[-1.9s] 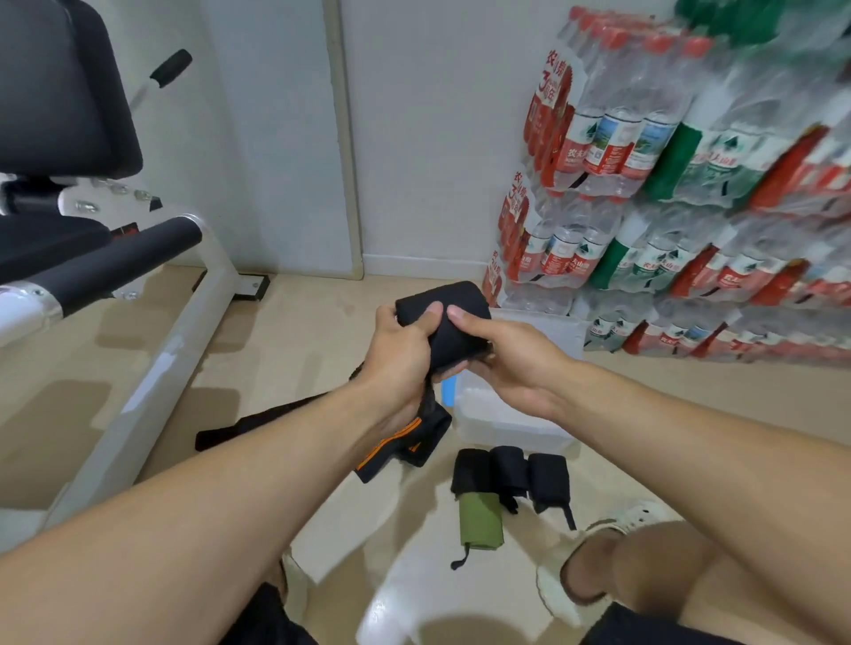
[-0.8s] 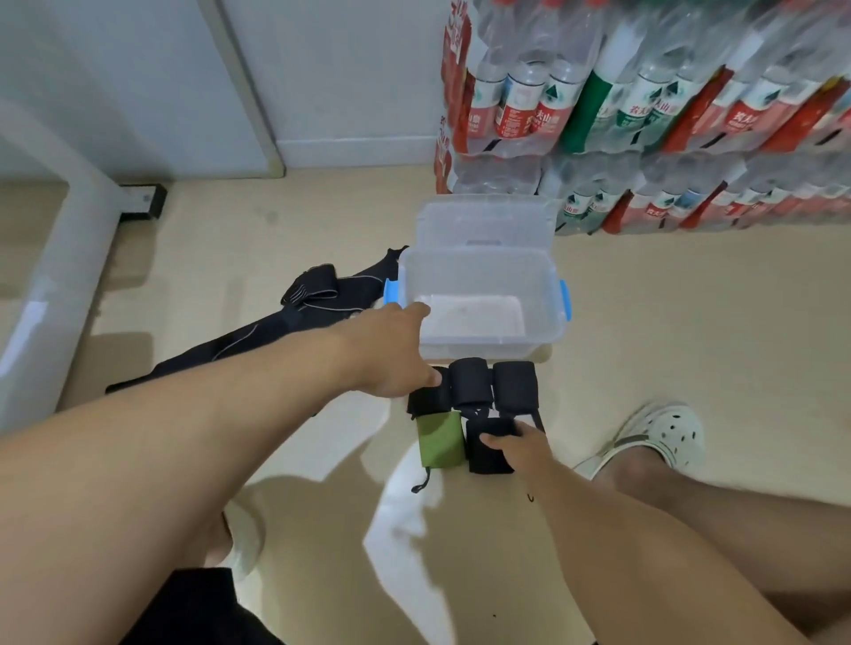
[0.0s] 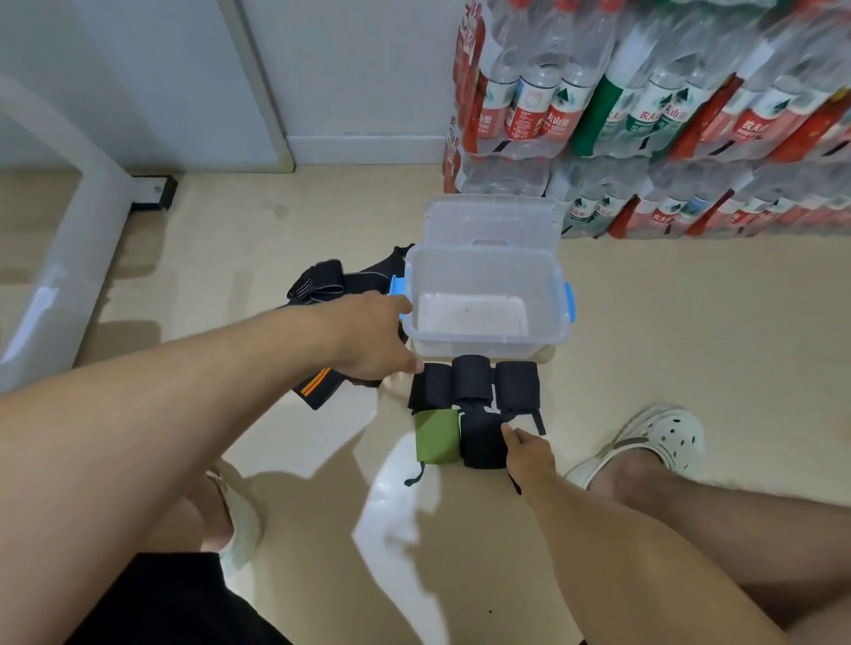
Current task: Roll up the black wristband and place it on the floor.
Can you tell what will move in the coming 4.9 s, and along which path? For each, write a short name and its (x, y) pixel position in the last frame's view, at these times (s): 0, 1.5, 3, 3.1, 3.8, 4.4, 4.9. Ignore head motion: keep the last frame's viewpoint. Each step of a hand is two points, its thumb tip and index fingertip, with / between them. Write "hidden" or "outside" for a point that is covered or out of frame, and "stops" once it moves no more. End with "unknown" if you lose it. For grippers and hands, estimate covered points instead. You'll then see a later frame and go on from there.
black wrist wrap with orange stripes: (319, 384) (332, 349) (331, 382) (332, 383) (331, 423) (343, 423) (332, 493)
black wristband with grey edging: (322, 282) (322, 282) (322, 282) (322, 282) (322, 282) (322, 282) (286, 336)
left hand: (425, 358)/(411, 299) (210, 291)/(212, 265) (62, 329)/(76, 329) (57, 329)/(69, 330) (125, 297)/(139, 278) (159, 289)/(170, 272) (193, 269)/(194, 260)
right hand: (513, 427)/(508, 450) (338, 390)/(327, 352) (271, 397)/(269, 396) (274, 398)/(273, 393) (290, 338)/(307, 342) (337, 379)/(342, 369) (270, 386)/(303, 405)

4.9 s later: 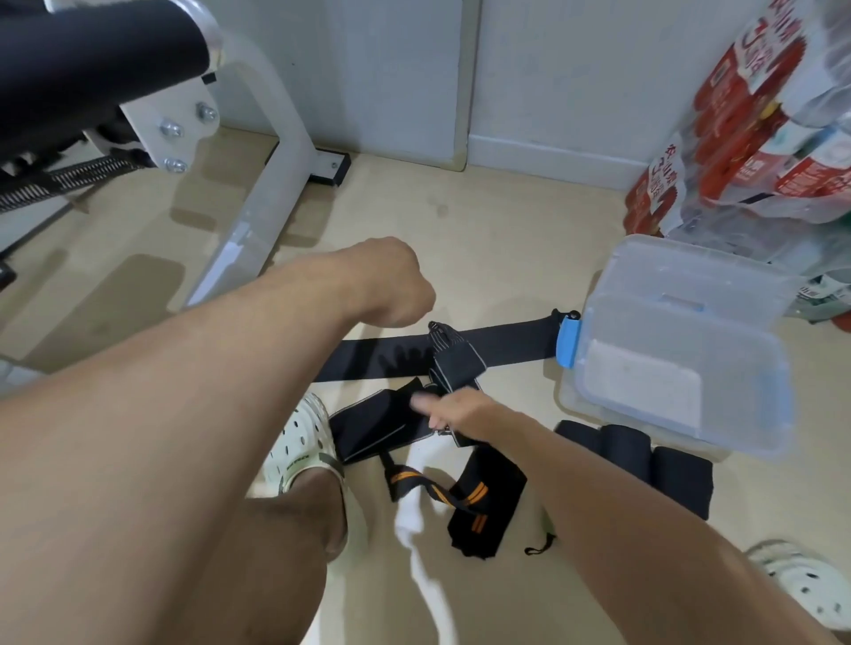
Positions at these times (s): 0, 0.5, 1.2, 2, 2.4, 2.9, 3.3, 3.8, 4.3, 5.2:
black wristband with grey edging: (383, 420) (387, 427) hidden hidden hidden outside outside hidden (739, 431) outside
black wristband with grey edging: (456, 362) (438, 379) (579, 293) (848, 426) (815, 396) outside (849, 454) outside hidden (824, 432)
left hand: (417, 287)/(408, 272) (406, 295)/(394, 283) (610, 270)/(558, 254) (642, 339)/(644, 256) (617, 341)/(640, 271) (632, 282)/(624, 211) (621, 264)/(594, 169) (565, 285)/(556, 294) (535, 279)/(487, 139) (589, 312)/(675, 114)
right hand: (417, 403)/(438, 428) (444, 434)/(453, 398) (525, 306)/(552, 254) (721, 321)/(747, 270) (750, 294)/(787, 252) (689, 431)/(691, 340) (724, 331)/(735, 302) (761, 320)/(765, 291) (679, 519)/(669, 472) (733, 275)/(741, 311)

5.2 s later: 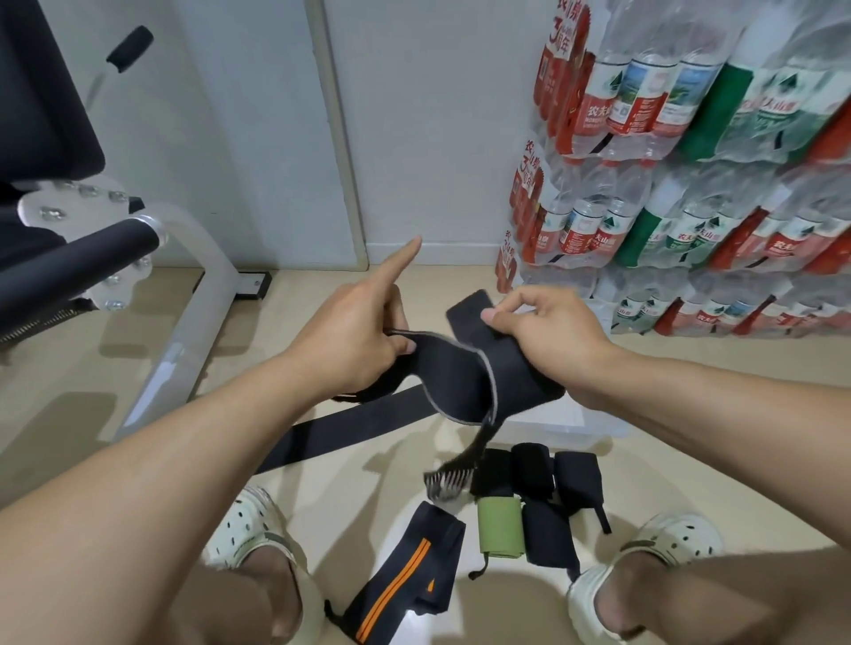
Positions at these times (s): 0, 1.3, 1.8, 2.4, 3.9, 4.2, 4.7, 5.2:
black wristband with grey edging: (432, 370) (432, 365) (449, 380) (435, 364) (426, 345) (449, 346) (442, 422) (434, 302)
black wristband with grey edging: (512, 372) (529, 344) (510, 357) (531, 357) (477, 344) (484, 359) (484, 381) (463, 363)
left hand: (415, 344)/(421, 235) (406, 285)/(375, 268) (432, 310)/(411, 287) (430, 262)/(400, 272) (421, 279)/(402, 238) (453, 304)/(438, 250) (466, 318)/(501, 303) (430, 281)/(414, 245)
right hand: (481, 307)/(491, 325) (509, 261)/(520, 275) (464, 309)/(466, 314) (480, 282)/(479, 295) (469, 301)/(472, 274) (446, 316)/(448, 284) (481, 274)/(475, 277) (500, 269)/(488, 262)

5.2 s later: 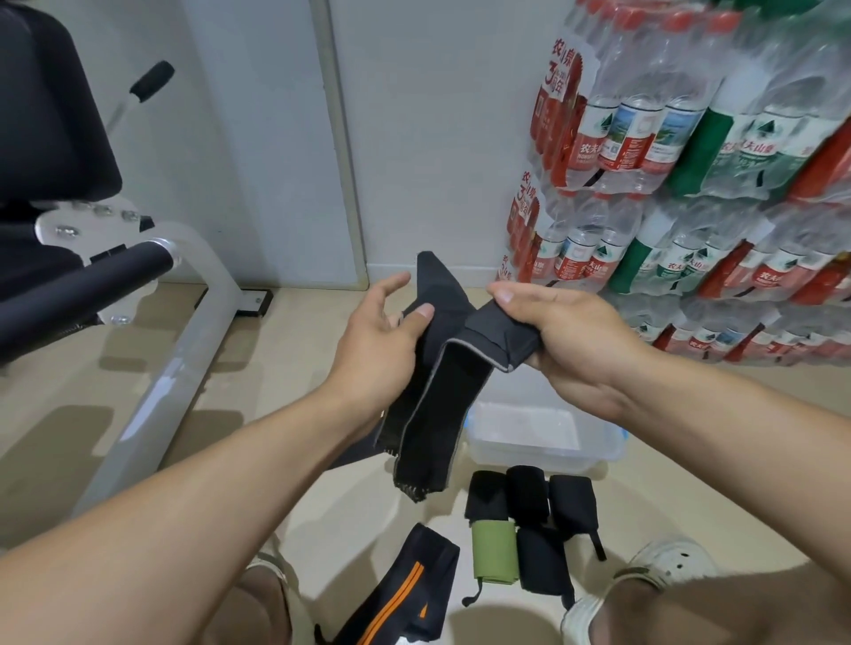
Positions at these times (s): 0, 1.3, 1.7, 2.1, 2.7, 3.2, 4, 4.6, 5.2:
black wristband with grey edging: (432, 326) (414, 372) (406, 376) (426, 329) (419, 385) (451, 415) (459, 434) (483, 422) (478, 408)
black wristband with grey edging: (459, 386) (464, 374) (452, 390) (467, 363) (485, 401) (480, 305) (477, 303) (401, 379) (427, 341)
left hand: (429, 306)/(414, 271) (446, 346)/(429, 300) (445, 334)/(423, 292) (430, 316)/(439, 296) (413, 343)/(418, 270) (439, 373)/(430, 288) (435, 336)/(403, 296) (397, 302)/(361, 268) (451, 347)/(400, 305)
right hand: (495, 296)/(484, 289) (520, 283)/(527, 268) (483, 289)/(472, 315) (493, 288)/(498, 303) (505, 335)/(478, 341) (478, 350)/(468, 337) (486, 346)/(516, 340) (501, 311)/(515, 305) (487, 285)/(488, 297)

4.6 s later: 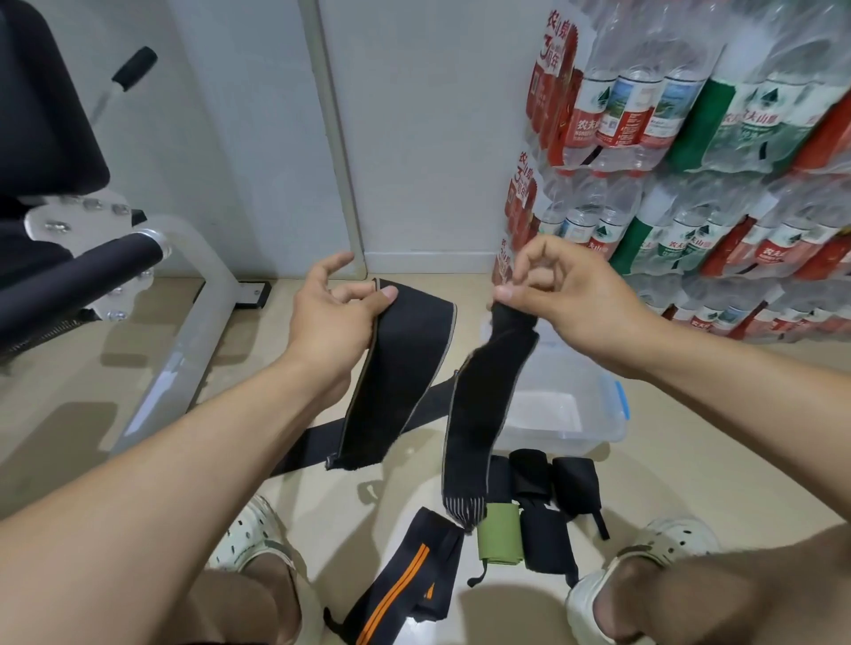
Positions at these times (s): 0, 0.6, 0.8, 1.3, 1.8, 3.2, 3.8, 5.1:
black wristband with grey edging: (481, 406) (472, 392) (476, 391) (492, 396) (485, 392) (461, 390) (441, 410) (409, 479)
black wristband with grey edging: (399, 366) (424, 327) (417, 359) (423, 383) (420, 372) (411, 324) (416, 297) (401, 358)
left hand: (392, 288)/(355, 255) (448, 332)/(396, 292) (418, 328)/(390, 296) (467, 337)/(457, 323) (470, 353)/(440, 276) (388, 304)/(344, 264) (393, 298)/(363, 250) (402, 280)/(377, 243)
right hand: (498, 293)/(512, 286) (482, 267)/(484, 280) (506, 257)/(505, 251) (452, 280)/(473, 275) (466, 276)/(475, 262) (458, 303)/(449, 296) (428, 321)/(431, 316) (481, 327)/(464, 313)

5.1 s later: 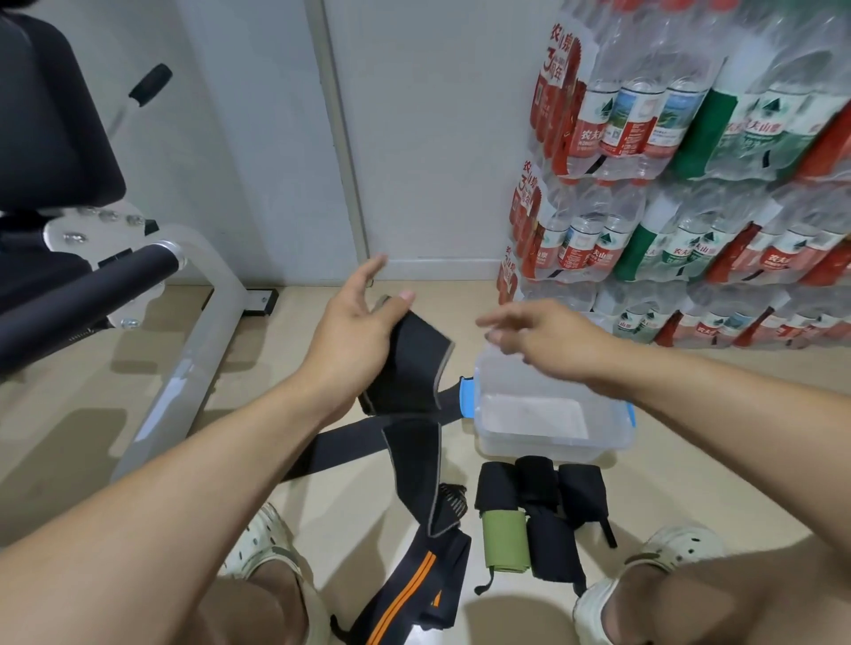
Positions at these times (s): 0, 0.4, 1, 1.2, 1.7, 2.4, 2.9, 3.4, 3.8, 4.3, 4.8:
black wristband with grey edging: (410, 366) (429, 408) (465, 345) (461, 342) (462, 344) (460, 364) (459, 371) (454, 374) (452, 372) (452, 376) (459, 369)
left hand: (410, 289)/(385, 253) (450, 350)/(437, 256) (485, 351)/(469, 296) (490, 369)/(465, 284) (466, 340)/(467, 304) (469, 322)/(474, 334) (460, 310)/(479, 334) (442, 300)/(468, 314) (455, 305)/(465, 319) (437, 306)/(454, 319) (448, 317)/(456, 309)
right hand: (488, 334)/(471, 321) (461, 368)/(473, 383) (465, 342)/(452, 340) (475, 354)/(443, 325) (470, 317)/(475, 273) (463, 324)/(436, 286) (461, 329)/(449, 300) (460, 323)/(443, 284) (450, 330)/(439, 305) (452, 334)/(436, 299) (467, 333)/(454, 310)

